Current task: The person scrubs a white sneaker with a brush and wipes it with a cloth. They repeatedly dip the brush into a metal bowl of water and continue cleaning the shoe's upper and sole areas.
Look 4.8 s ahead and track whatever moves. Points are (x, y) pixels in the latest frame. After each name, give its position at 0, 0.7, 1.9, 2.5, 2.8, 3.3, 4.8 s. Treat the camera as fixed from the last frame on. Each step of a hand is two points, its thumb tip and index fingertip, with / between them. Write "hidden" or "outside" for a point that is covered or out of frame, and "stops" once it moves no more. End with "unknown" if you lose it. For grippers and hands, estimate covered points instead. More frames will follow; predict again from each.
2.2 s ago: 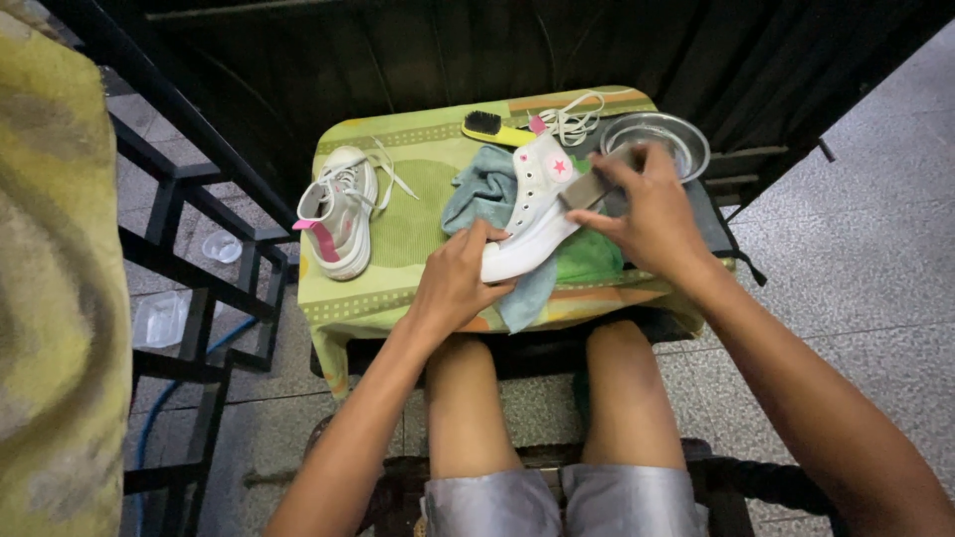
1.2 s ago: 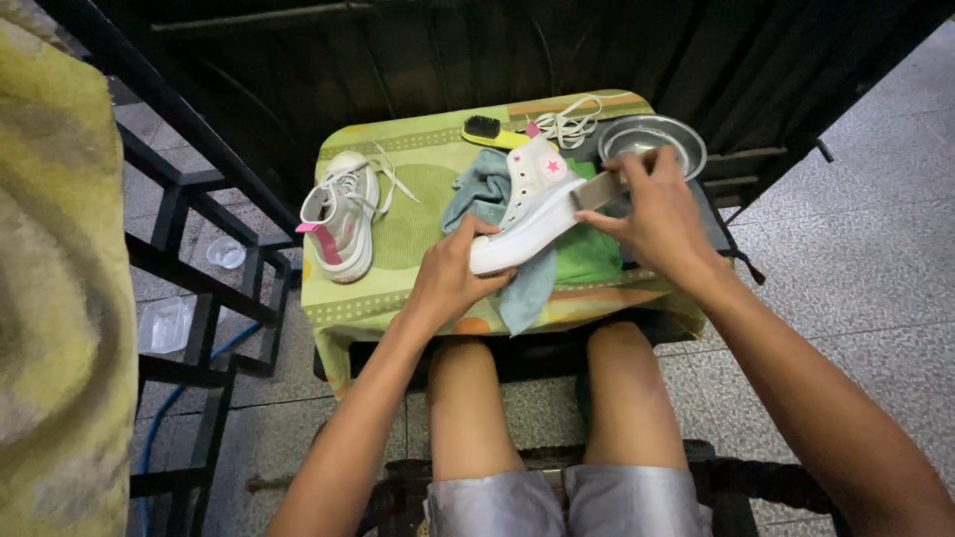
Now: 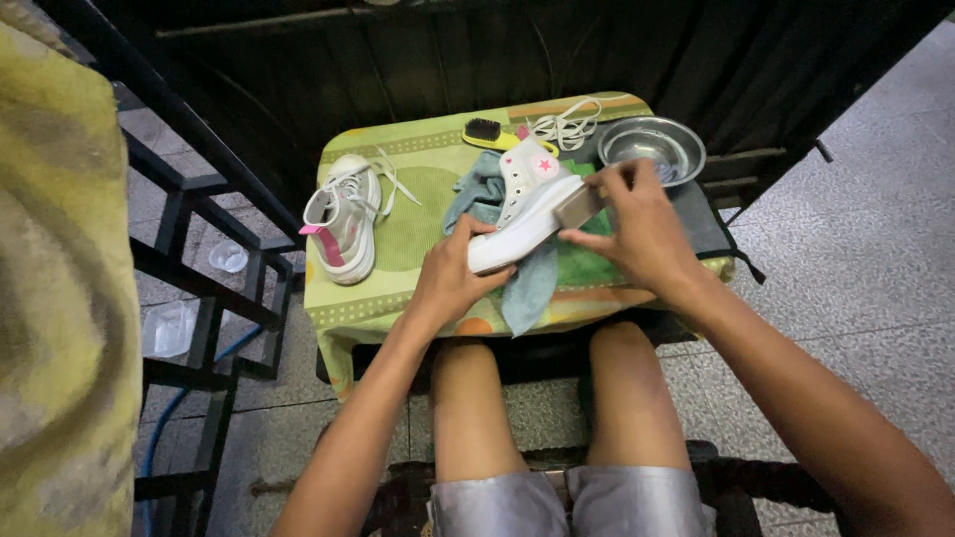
wooden scrub brush with pale bristles: (586, 203) (570, 205) (534, 232) (599, 193) (592, 203) (603, 189) (568, 216)
left hand: (510, 273)/(491, 232) (509, 270)/(485, 228) (489, 279)/(471, 233) (489, 279)/(472, 235) (488, 281)/(472, 235) (490, 291)/(484, 244) (496, 294)/(488, 246)
right hand: (569, 239)/(591, 184) (551, 240)/(575, 184) (516, 269)/(538, 211) (576, 220)/(601, 174) (575, 228)/(592, 184) (582, 215)/(604, 169) (549, 250)/(567, 200)

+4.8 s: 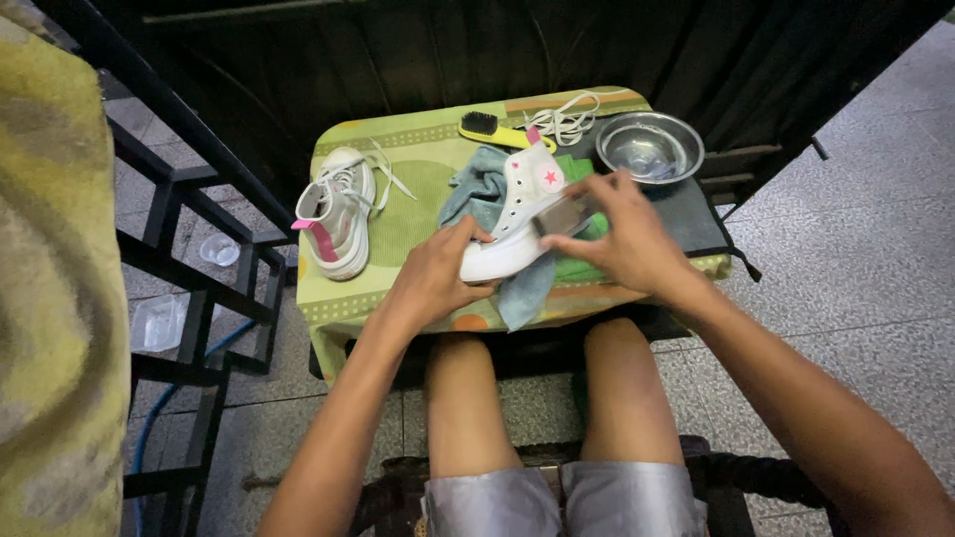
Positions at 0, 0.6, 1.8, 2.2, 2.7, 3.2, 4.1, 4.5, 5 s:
white high-top sneaker without laces: (521, 216) (522, 216) (523, 216) (520, 215) (518, 210) (436, 157) (496, 176) (476, 180) (473, 168)
wooden scrub brush with pale bristles: (567, 213) (611, 198) (608, 192) (607, 201) (632, 199) (599, 203) (611, 239) stops
light blue cloth: (486, 201) (486, 201) (486, 201) (486, 201) (486, 201) (486, 201) (563, 199) (524, 223) (507, 267)
left hand: (493, 292)/(485, 243) (487, 286)/(479, 239) (483, 289)/(479, 240) (481, 289)/(478, 239) (483, 276)/(469, 228) (405, 192)/(378, 174) (496, 280)/(458, 235) (501, 273)/(463, 245) (475, 254)/(461, 226)
right hand: (547, 248)/(566, 197) (587, 225)/(610, 184) (589, 202)/(594, 176) (592, 212)/(593, 182) (604, 217)/(618, 184) (634, 197)/(633, 190) (585, 83)/(575, 47) (528, 176)/(516, 140) (451, 308)/(456, 252)

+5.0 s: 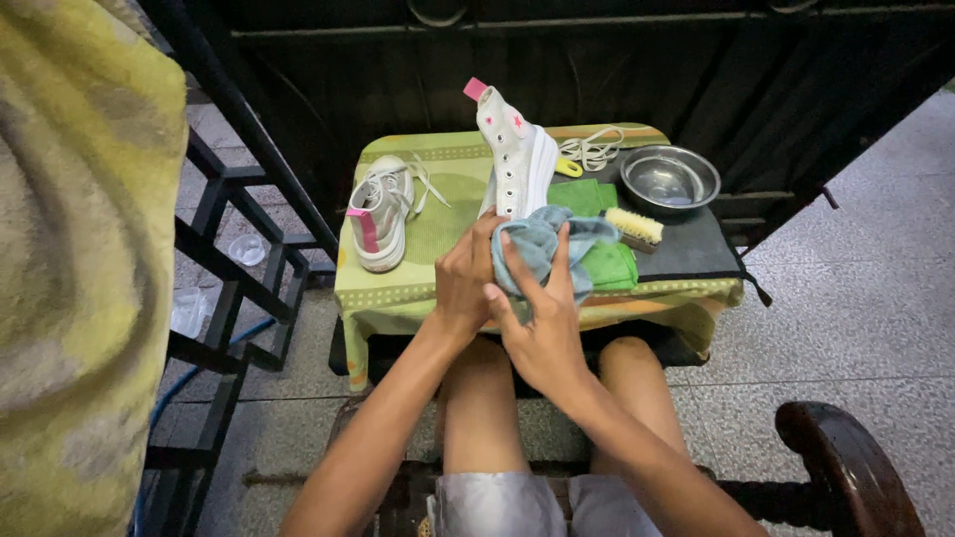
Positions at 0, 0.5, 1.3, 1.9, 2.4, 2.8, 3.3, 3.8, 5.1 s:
white high-top sneaker without laces: (518, 172) (518, 173) (535, 186) (541, 185) (553, 194) (564, 185) (553, 199) (471, 157) (510, 204)
light blue cloth: (549, 249) (539, 229) (560, 294) (568, 273) (606, 241) (599, 246) (603, 242) (515, 281) (553, 277)
left hand: (512, 249)/(503, 221) (513, 256)/(507, 233) (538, 255)/(518, 238) (551, 266)/(528, 243) (561, 281)/(540, 253) (542, 266)/(552, 255) (531, 222)/(544, 219) (456, 187)/(463, 181) (522, 235)/(489, 226)
right hand: (491, 289)/(501, 239) (532, 219)/(548, 209) (560, 184)/(580, 188) (544, 214)/(557, 220) (583, 120)/(599, 131) (614, 102)/(588, 103) (620, 112)/(613, 133) (480, 249)/(487, 241) (640, 252)/(660, 226)

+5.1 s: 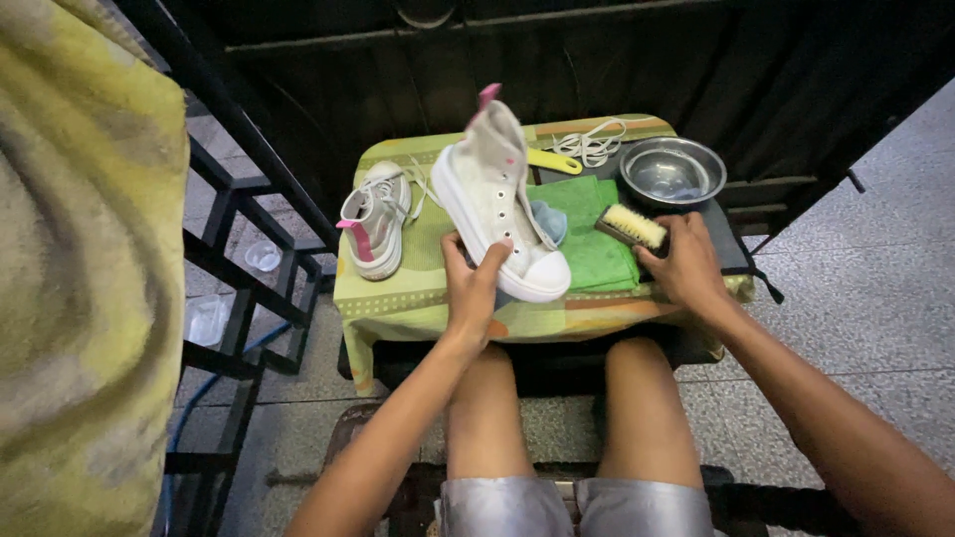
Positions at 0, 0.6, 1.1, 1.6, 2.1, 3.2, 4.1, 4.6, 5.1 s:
white high-top sneaker without laces: (497, 209) (505, 212) (530, 213) (527, 219) (526, 229) (537, 235) stops
wooden scrub brush with pale bristles: (633, 230) (681, 194) (718, 194) (745, 190) (685, 148) (620, 186) (606, 209) (597, 212) (564, 245)
left hand: (509, 241)/(477, 232) (464, 206)/(475, 203) (519, 226)/(482, 232) (498, 230)/(453, 200) (521, 272)/(476, 216) (540, 278)/(505, 228) (537, 284)/(515, 247) (534, 284)/(508, 243) (537, 291)/(516, 252)
right hand: (640, 250)/(661, 223) (695, 194)/(694, 189) (732, 181)/(709, 186) (756, 178)/(743, 183) (680, 162)/(695, 142) (625, 209)/(615, 169) (594, 240)/(603, 194) (581, 243)/(601, 194) (551, 277)/(558, 228)

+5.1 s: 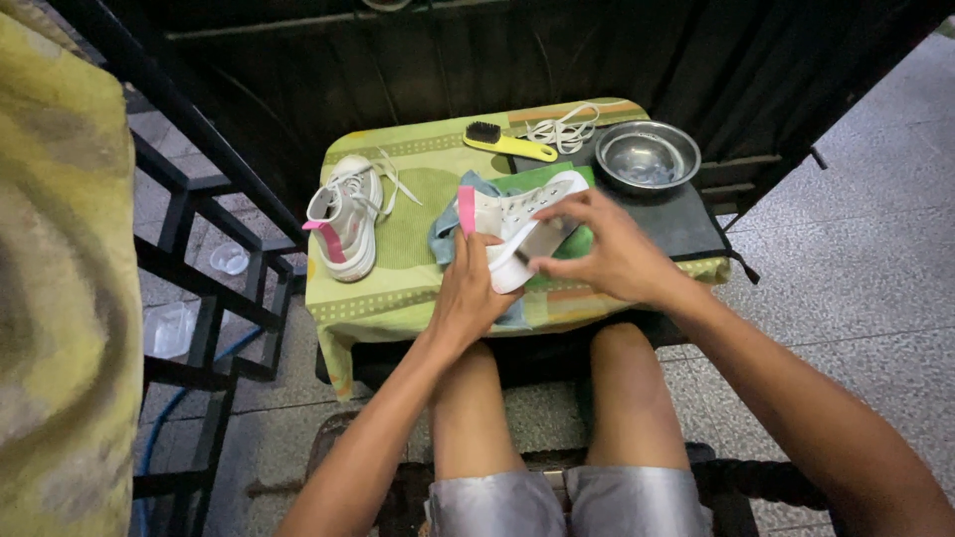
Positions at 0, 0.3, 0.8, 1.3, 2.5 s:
wooden scrub brush with pale bristles: (545, 237) (547, 236) (570, 208) (588, 196) (558, 235)
right hand: (532, 270)/(537, 219) (534, 268)/(534, 216) (543, 247)/(558, 195) (565, 225)/(587, 177) (548, 264)/(552, 216)

